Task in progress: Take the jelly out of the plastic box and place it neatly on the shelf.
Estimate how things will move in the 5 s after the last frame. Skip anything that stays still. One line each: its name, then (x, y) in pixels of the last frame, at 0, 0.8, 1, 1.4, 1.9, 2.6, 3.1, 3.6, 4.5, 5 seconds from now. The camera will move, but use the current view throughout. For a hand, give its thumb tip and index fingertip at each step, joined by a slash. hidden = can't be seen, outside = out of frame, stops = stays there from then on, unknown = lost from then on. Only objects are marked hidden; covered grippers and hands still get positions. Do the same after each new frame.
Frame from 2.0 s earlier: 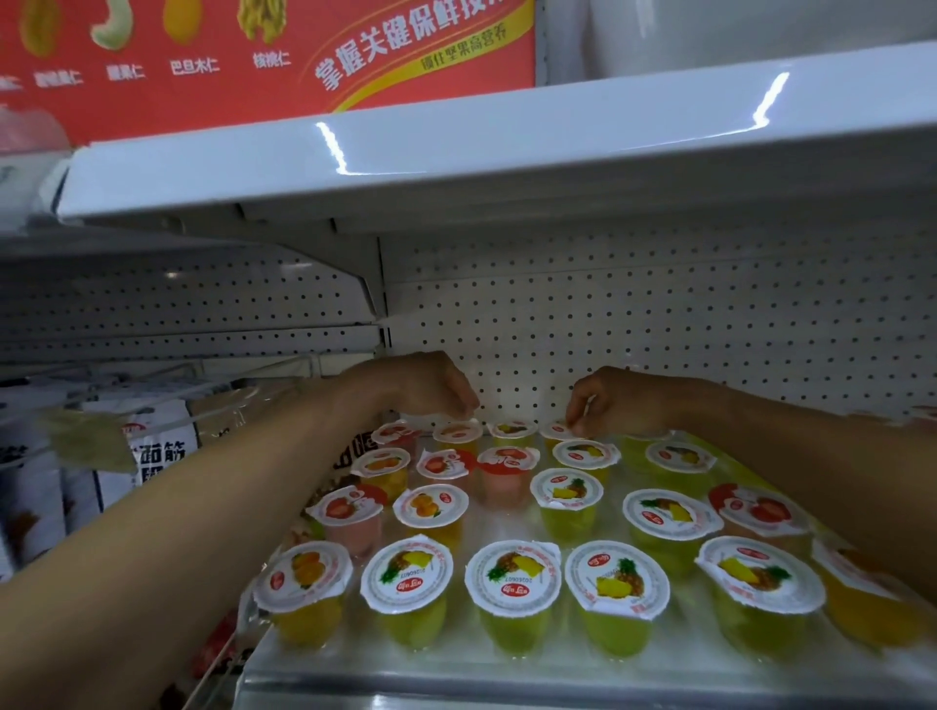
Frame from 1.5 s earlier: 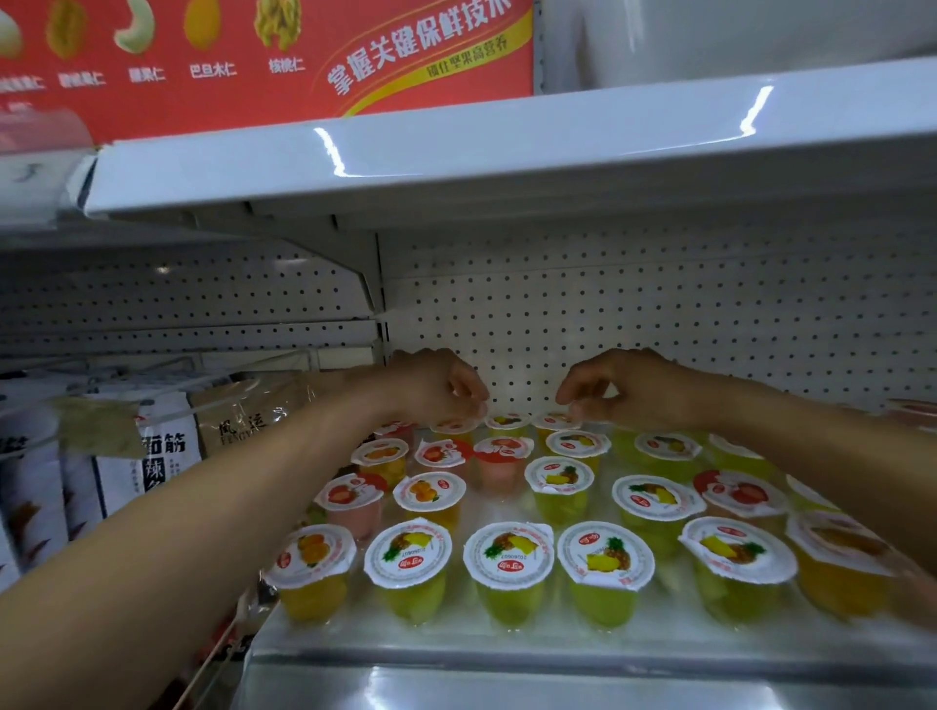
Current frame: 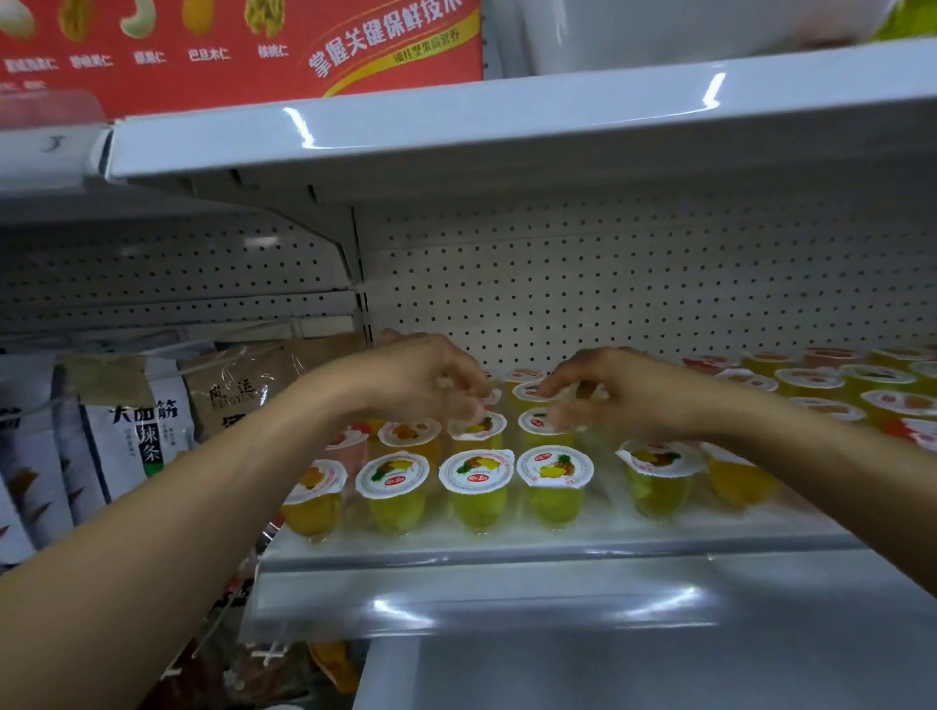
green pineapple jelly cup: hidden hidden hidden hidden hidden (617, 375) (617, 375) (596, 371) (588, 371) (588, 371)
green pineapple jelly cup: hidden hidden hidden hidden hidden (674, 369) (674, 369) (641, 365) stops
left hand: (494, 411)/(495, 394) (484, 541)/(486, 472) (482, 540)/(483, 464) (567, 512)/(552, 440) (721, 521)/(675, 444) (663, 516)/(667, 460) (599, 358)/(608, 346) (575, 382)/(612, 361) (547, 348)/(560, 332) (500, 390)/(527, 367)
right hand: (538, 414)/(533, 403) (558, 515)/(549, 462) (561, 519)/(549, 463) (714, 456)/(691, 408) (788, 508)/(755, 439) (792, 489)/(746, 457) (724, 348)/(690, 329) (635, 380)/(615, 363) (619, 358)/(602, 345) (568, 385)/(545, 381)

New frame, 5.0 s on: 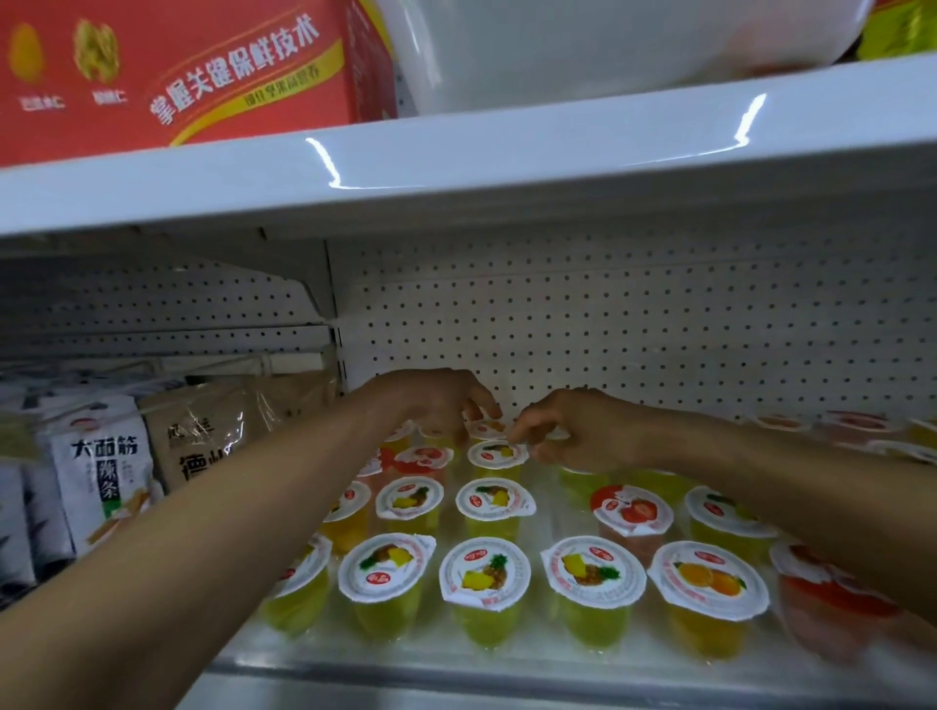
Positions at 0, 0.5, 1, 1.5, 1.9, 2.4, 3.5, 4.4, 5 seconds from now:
pink strawberry jelly cup: (631, 518) (631, 518) (631, 518) (631, 518) (631, 518) (631, 518) (631, 518) (588, 507) (584, 511)
green pineapple jelly cup: (729, 520) (729, 520) (729, 520) (729, 520) (729, 520) (729, 520) (729, 520) (680, 516) (650, 514)
green pineapple jelly cup: (666, 465) (666, 465) (666, 465) (666, 465) (666, 465) (656, 464) (636, 463) stops
left hand: (461, 445)/(497, 419) (485, 441)/(513, 425) (495, 442)/(493, 425) (464, 421)/(481, 414) (522, 427)/(529, 417) (617, 465)/(588, 442) (655, 530)/(646, 489) (603, 513)/(591, 488) (591, 521)/(591, 493)
right hand: (527, 450)/(504, 442) (532, 456)/(501, 448) (530, 459)/(502, 452) (529, 450)/(502, 455) (609, 402)/(582, 392) (642, 477)/(634, 452) (720, 496)/(677, 469) (690, 527)/(661, 508) (673, 521)/(643, 505)

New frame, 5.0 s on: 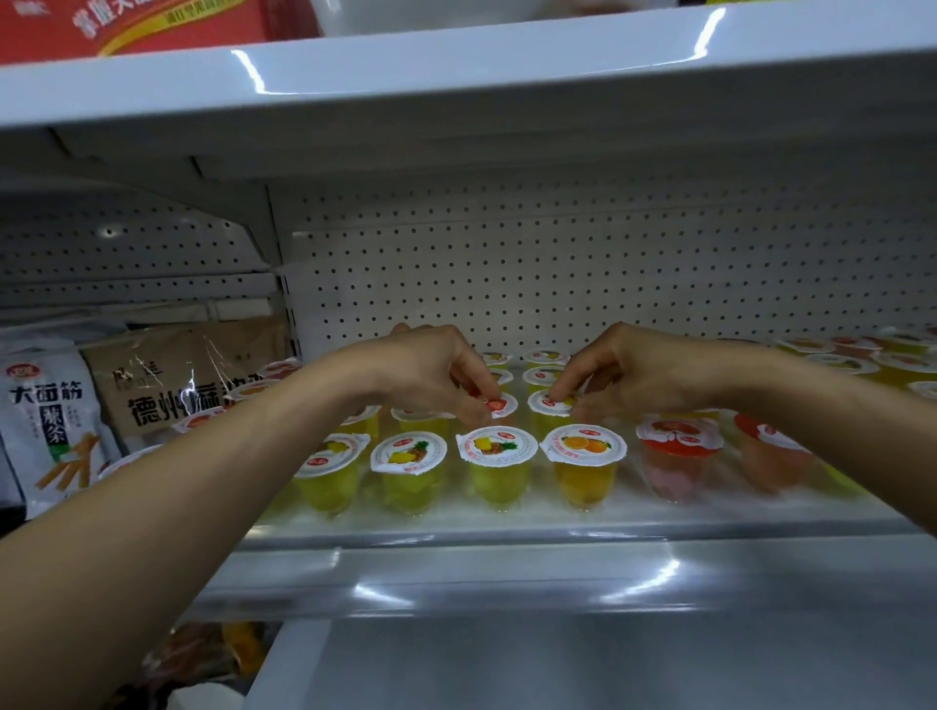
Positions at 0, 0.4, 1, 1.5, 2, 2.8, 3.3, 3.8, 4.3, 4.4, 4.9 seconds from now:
left hand: (502, 415)/(506, 397) (513, 408)/(498, 393) (497, 405)/(485, 431) (506, 483)/(524, 426) (708, 511)/(675, 438) (690, 502)/(684, 438) (757, 503)/(682, 421) (738, 370)/(684, 344) (611, 342)/(623, 329) (612, 355)/(634, 326) (611, 366)/(626, 349)
right hand: (568, 412)/(547, 403) (574, 453)/(551, 412) (575, 480)/(552, 422) (578, 489)/(553, 419) (788, 466)/(768, 406) (791, 475)/(760, 430) (804, 481)/(762, 434) (823, 378)/(775, 346) (700, 338)/(673, 327) (680, 344)/(654, 327) (659, 356)/(644, 349)

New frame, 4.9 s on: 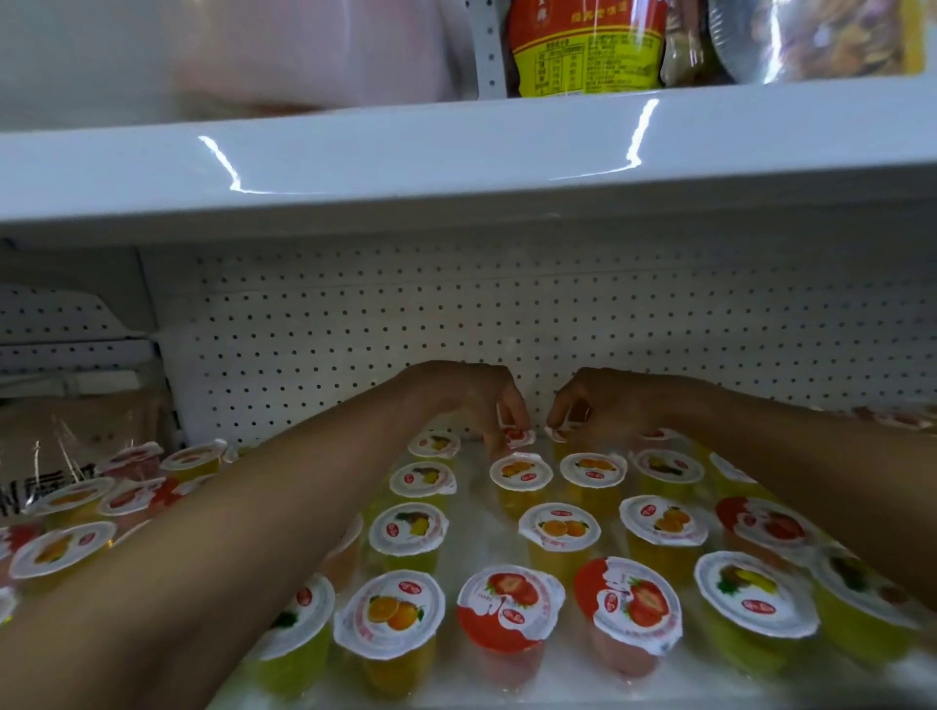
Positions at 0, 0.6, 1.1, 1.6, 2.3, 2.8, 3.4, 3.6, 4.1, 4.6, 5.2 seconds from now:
orange jelly cup: (559, 536) (559, 536) (559, 536) (559, 536) (564, 532) (520, 529) (506, 530) stops
orange jelly cup: (663, 530) (663, 530) (663, 530) (663, 530) (650, 528) (586, 526) (586, 527) (594, 529) stops
orange jelly cup: (593, 476) (593, 476) (579, 477) (562, 480) stops
pink strawberry jelly cup: (514, 439) (504, 465) (504, 465) (504, 465) (504, 465) (504, 465) (504, 465) (504, 465) (504, 465) (504, 465) hidden
left hand: (504, 458)/(528, 433) (501, 428)/(527, 414) (518, 504)/(542, 459) (516, 502)/(530, 465) (570, 558)/(562, 518) (519, 544)/(526, 517) (515, 514)/(518, 511) (515, 494)/(517, 496) (545, 708)/(543, 609) (568, 693)/(554, 608) outside/(783, 569)
right hand: (559, 446)/(546, 434) (555, 430)/(542, 416) (583, 491)/(560, 470) (565, 480)/(544, 472) (643, 551)/(627, 524) (588, 542)/(581, 529) (586, 522)/(571, 519) (599, 509)/(574, 507) (647, 686)/(601, 610) (677, 671)/(632, 580) (932, 676)/(859, 569)

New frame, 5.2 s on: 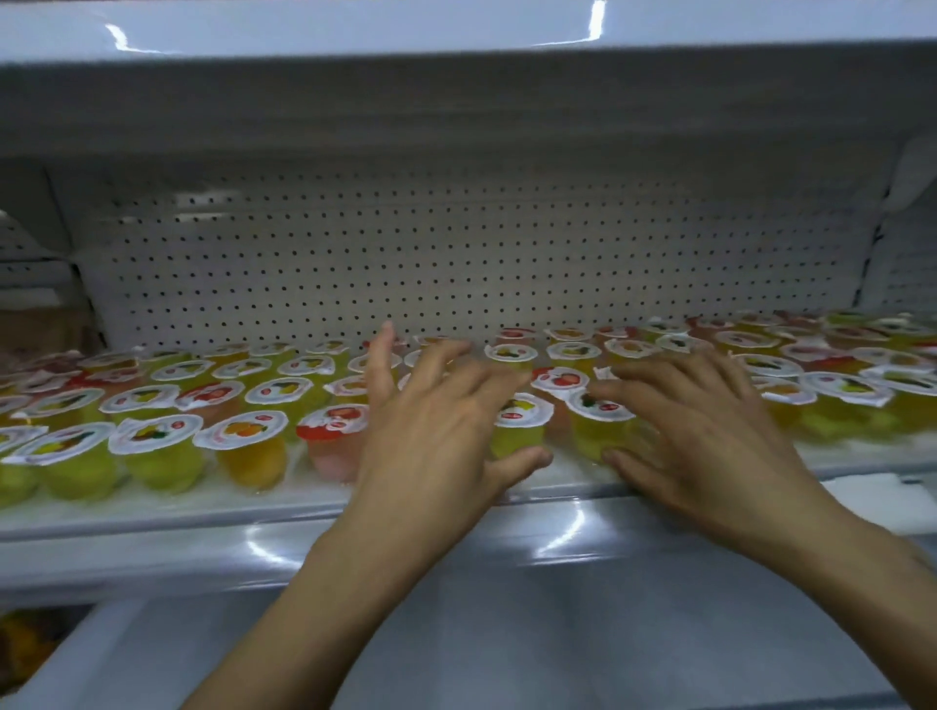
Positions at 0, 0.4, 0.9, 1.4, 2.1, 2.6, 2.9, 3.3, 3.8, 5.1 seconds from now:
green pineapple jelly cup: (517, 425) (502, 428) stops
green pineapple jelly cup: (511, 357) (511, 357) (511, 357) (511, 357) (511, 357) (511, 357) (513, 359) (491, 367) stops
green pineapple jelly cup: (572, 354) (572, 354) (572, 354) (572, 354) (572, 354) (572, 354) (568, 355) (552, 359) (544, 359) (544, 359)
pink strawberry jelly cup: (515, 337) (515, 337) (515, 337) (515, 337) (491, 335) (493, 334) (502, 325) (502, 325) (502, 325) (493, 337)
orange jelly cup: (568, 335) (568, 335) (568, 335) (568, 335) (543, 334) (547, 333) (550, 326) (550, 326) (550, 326) (537, 335)
left hand: (557, 451)/(529, 388) (524, 468)/(512, 410) (541, 429)/(516, 394) (512, 301)/(516, 300) (507, 344)/(503, 336) (511, 330)/(507, 332) (522, 373)/(533, 333) (503, 377)/(511, 344) (488, 306)/(496, 312) (488, 344)/(504, 335)
right hand: (612, 449)/(598, 396) (603, 448)/(584, 404) (607, 412)/(584, 383) (568, 310)/(553, 306) (533, 339)/(534, 334) (536, 327)/(535, 322) (566, 353)/(555, 336) (553, 361)/(542, 348) (554, 306)/(542, 307) (561, 341)/(540, 333)

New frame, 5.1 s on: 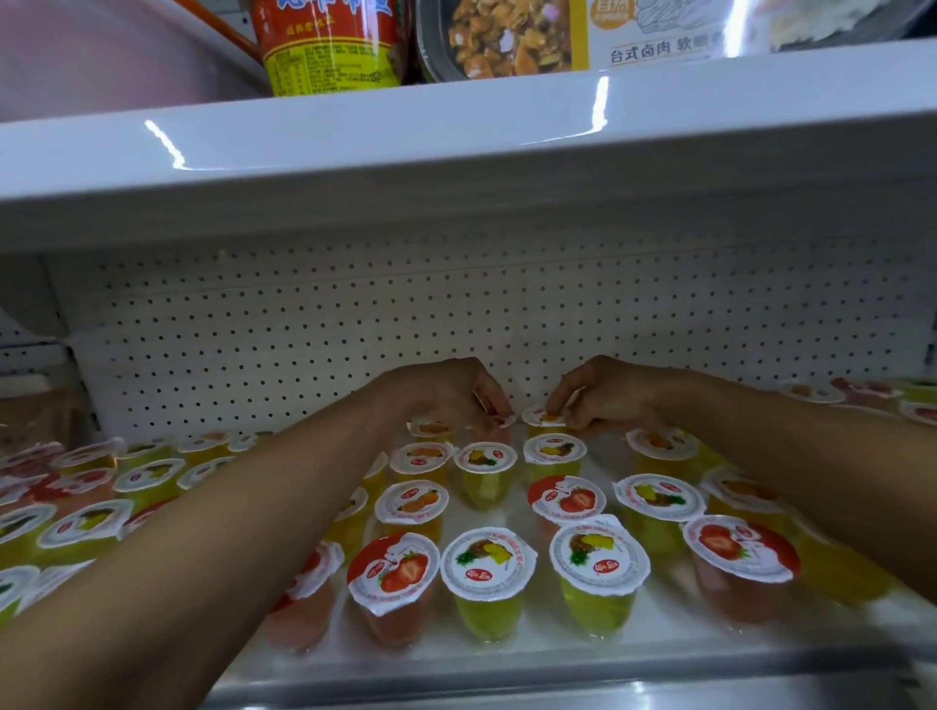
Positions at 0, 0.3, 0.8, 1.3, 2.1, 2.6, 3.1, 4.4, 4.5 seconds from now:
pink strawberry jelly cup: (565, 504) (565, 504) (565, 504) (565, 504) (534, 499) (496, 504) (509, 500) (503, 535) (503, 535)
green pineapple jelly cup: (659, 505) (659, 505) (659, 505) (659, 505) (659, 505) (659, 505) (639, 503) (578, 521) (578, 521)
green pineapple jelly cup: (485, 467) (485, 467) (490, 463) (493, 463) (495, 483) stops
left hand: (490, 431)/(509, 418) (497, 406)/(503, 404) (498, 483)/(502, 444) (508, 473)/(500, 430) (471, 485)/(480, 476) (500, 488)/(509, 481) (523, 513)/(518, 495) (513, 589)/(506, 525) (516, 658)/(506, 561)
right hand: (574, 426)/(549, 417) (551, 408)/(546, 399) (532, 450)/(547, 450) (545, 435)/(540, 436) (564, 505)/(548, 490) (563, 473)/(538, 463) (630, 526)/(620, 493) (584, 564)/(569, 518) (581, 639)/(566, 554)

